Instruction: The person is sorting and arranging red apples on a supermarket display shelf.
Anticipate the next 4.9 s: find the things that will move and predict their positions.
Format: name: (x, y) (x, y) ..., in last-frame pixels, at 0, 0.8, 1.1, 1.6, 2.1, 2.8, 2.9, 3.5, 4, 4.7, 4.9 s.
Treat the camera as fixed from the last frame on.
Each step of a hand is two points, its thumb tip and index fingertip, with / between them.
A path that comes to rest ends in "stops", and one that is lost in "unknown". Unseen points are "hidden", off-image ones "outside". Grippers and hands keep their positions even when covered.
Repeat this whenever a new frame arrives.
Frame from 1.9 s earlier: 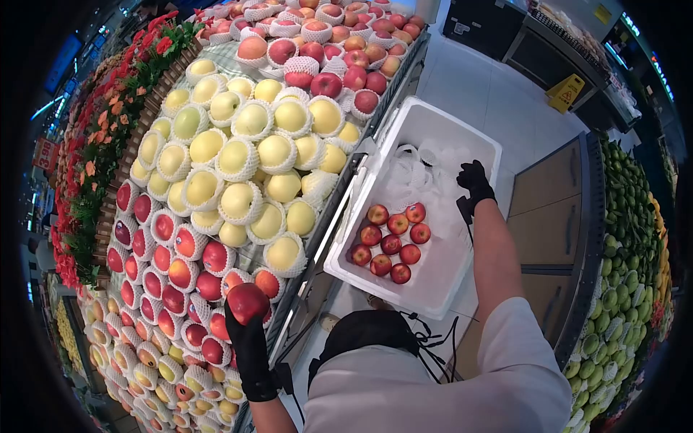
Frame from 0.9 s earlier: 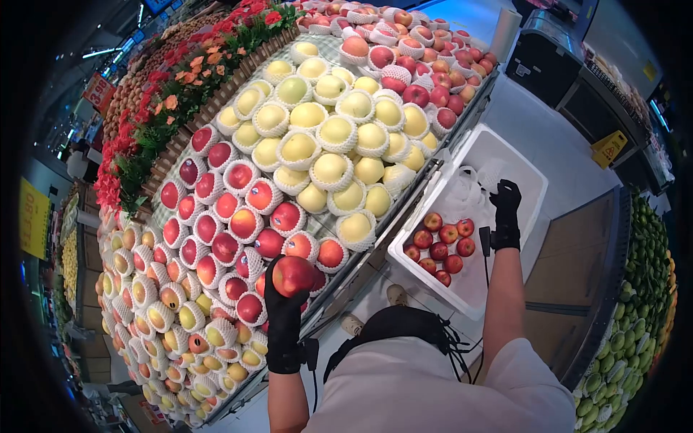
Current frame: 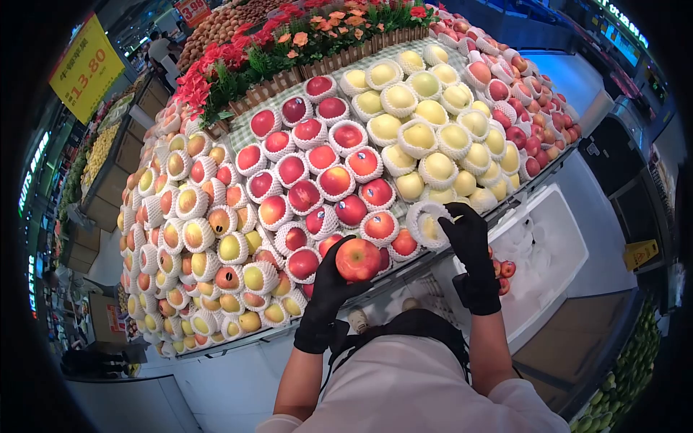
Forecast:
red apple: (357, 260) (360, 252) (360, 246) (376, 243) (381, 243) (381, 245) (382, 247) (391, 246) (418, 244) (432, 248) (430, 248)
white foam net sleeve: (429, 224) (376, 226) (369, 227) (375, 223) (381, 223) (380, 226) (380, 227) (391, 246) (418, 245) (433, 248) (431, 249)
left hand: (373, 283)/(353, 243) (367, 268)/(357, 241) (366, 257)/(356, 234) (352, 245)/(351, 228) (358, 253)/(362, 229) (385, 264)/(372, 226) (385, 261)/(375, 226) (379, 247)/(380, 226) (398, 240)/(400, 222) (414, 242)/(410, 223) (410, 242)/(409, 228)
right hand: (441, 221)/(450, 205) (383, 237)/(389, 223) (376, 246)/(386, 221) (381, 257)/(390, 211) (381, 253)/(396, 208) (381, 255)/(393, 216) (394, 246)/(399, 218) (402, 280)/(412, 220) (421, 277)/(438, 219) (434, 268)/(446, 224) (435, 270)/(446, 227)

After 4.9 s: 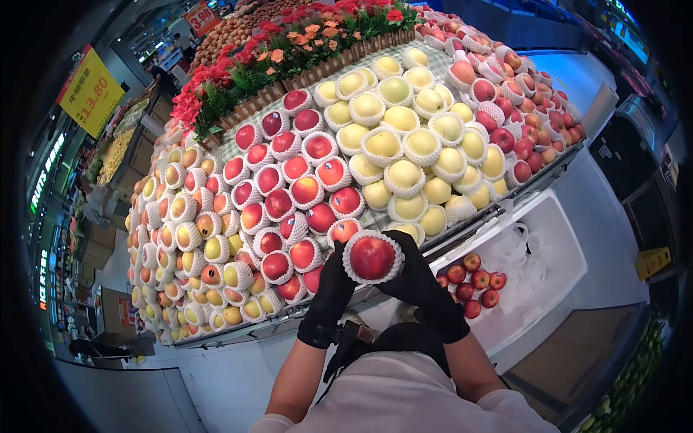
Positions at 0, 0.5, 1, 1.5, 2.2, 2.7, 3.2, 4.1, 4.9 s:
red apple: (371, 258) (343, 255) (315, 240) (294, 236) (259, 251) (254, 265) (236, 240) (234, 221) (225, 154)
white foam net sleeve: (372, 259) (344, 255) (316, 240) (301, 236) (267, 249) (264, 262) (236, 241) (235, 224) (225, 159)
left hand: (353, 251)/(358, 236) (343, 256)/(343, 240) (292, 238)/(305, 225) (279, 257)/(271, 225) (254, 270)/(240, 228) (233, 249)/(246, 239) (234, 248)/(243, 225) (225, 231)/(233, 217) (266, 248)/(254, 233)
right hand: (370, 281)/(385, 238) (345, 291)/(361, 226) (301, 264)/(321, 212) (292, 267)/(302, 210) (263, 272)/(270, 221) (261, 289)/(263, 237) (242, 267)/(241, 216) (242, 240)/(226, 202) (235, 167)/(222, 137)

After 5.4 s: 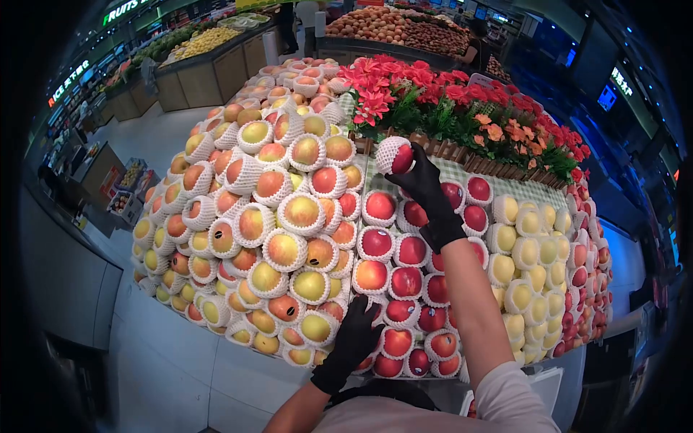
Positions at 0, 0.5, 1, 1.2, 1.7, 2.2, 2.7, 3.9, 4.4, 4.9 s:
red apple: (397, 156) (385, 172) (381, 175) (480, 187) stops
white foam net sleeve: (390, 155) (379, 172) (377, 175) (478, 189) stops
left hand: (381, 329)/(380, 304) (381, 328)/(379, 304) (381, 328)/(379, 305) (382, 328)/(380, 305) (384, 327)/(380, 308) (383, 329)/(380, 309) (370, 323)/(373, 303) (376, 326)/(379, 318) (385, 342)/(387, 336) (419, 361)/(420, 355)
right hand: (387, 177)/(409, 145) (386, 190)/(394, 158) (395, 191)/(387, 159) (401, 184)/(390, 156) (421, 218)/(421, 204) (436, 305)/(435, 293) (446, 333)/(445, 323) (453, 369)/(453, 366) (455, 381)/(455, 382) (473, 399)/(471, 401)

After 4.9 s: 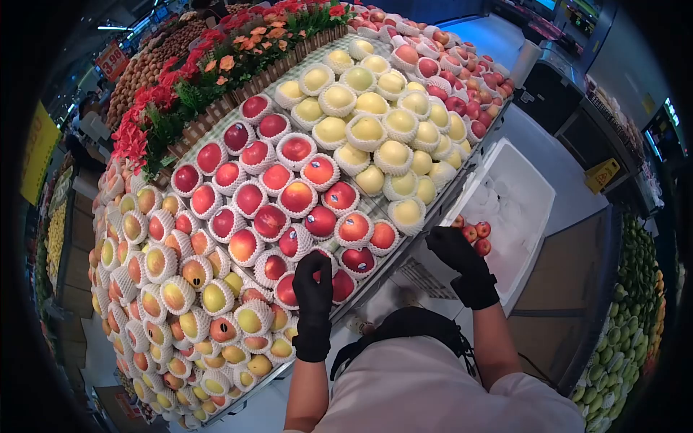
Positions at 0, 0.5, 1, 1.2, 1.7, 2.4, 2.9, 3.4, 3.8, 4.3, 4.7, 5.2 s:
red apple: (482, 229) (482, 229) (482, 229) (482, 229) (482, 229) (483, 227) (487, 227) (499, 221) (501, 201) (451, 200) (385, 235) (332, 257)
left hand: (328, 264)/(323, 259) (395, 244)/(393, 238) (416, 248)/(416, 242) (423, 247)/(423, 239) (434, 245)/(429, 237) (432, 255)/(427, 247) (442, 250)/(438, 242) (426, 250)/(421, 241) (411, 254)/(405, 247) (386, 261)/(379, 251) (387, 265)/(357, 236) (349, 279)/(309, 251)
right hand: (428, 240)/(432, 243) (485, 251)/(485, 252) (502, 247)/(506, 247) (502, 237)/(508, 237) (480, 234)/(482, 231) (478, 226)/(490, 225) (479, 227)/(496, 225) (494, 224)/(498, 217) (491, 214)/(504, 195) (450, 212)/(452, 188) (387, 254)/(384, 217) (348, 246)/(333, 243)

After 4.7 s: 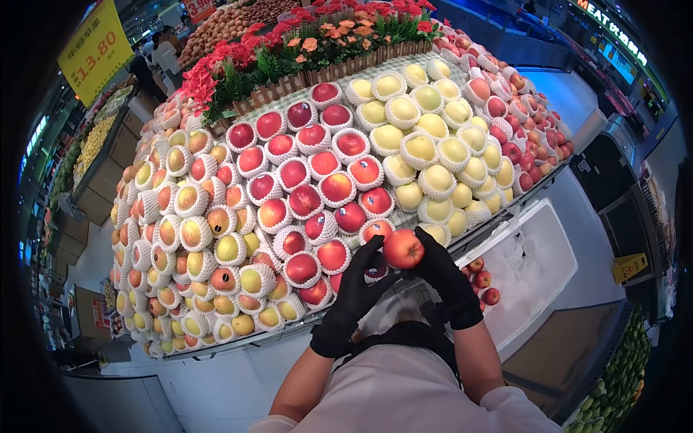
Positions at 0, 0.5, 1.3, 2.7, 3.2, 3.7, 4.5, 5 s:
red apple: (403, 249) (342, 251) (312, 235) (317, 234) (306, 237) (314, 240) (316, 237) (341, 214)
left hand: (395, 276)/(378, 240) (355, 276)/(330, 238) (329, 261)/(300, 224) (319, 252)/(298, 229) (296, 251)/(292, 235) (321, 267)/(301, 228) (334, 259)/(301, 214) (341, 236)/(322, 207)
right hand: (398, 266)/(408, 232) (365, 246)/(354, 238) (323, 258)/(320, 213) (333, 255)/(325, 226) (326, 251)/(326, 222) (323, 261)/(330, 217) (337, 244)/(329, 217) (358, 222)/(356, 197)

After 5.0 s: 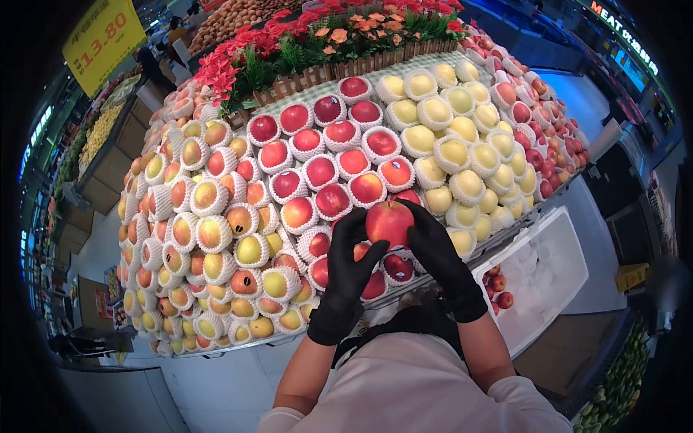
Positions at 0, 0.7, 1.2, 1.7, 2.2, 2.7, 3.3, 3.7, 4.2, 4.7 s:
red apple: (390, 224) (421, 212) (408, 214) (381, 216) (364, 220) (363, 225) (360, 219) (346, 222) (352, 226) (371, 232)
left hand: (385, 245)/(365, 213) (408, 226)/(402, 204) (383, 223)/(381, 206) (383, 229)/(375, 210) (374, 237)/(360, 211) (349, 247)/(334, 211) (368, 250)/(338, 201) (367, 243)/(346, 211) (381, 242)/(355, 218) (383, 250)/(362, 212)
right hand: (404, 231)/(399, 204) (435, 221)/(436, 199) (429, 219)/(421, 201) (411, 226)/(409, 201) (396, 231)/(387, 201) (380, 243)/(374, 199) (373, 244)/(375, 197) (386, 228)/(376, 199) (385, 231)/(378, 214) (408, 247)/(402, 233)

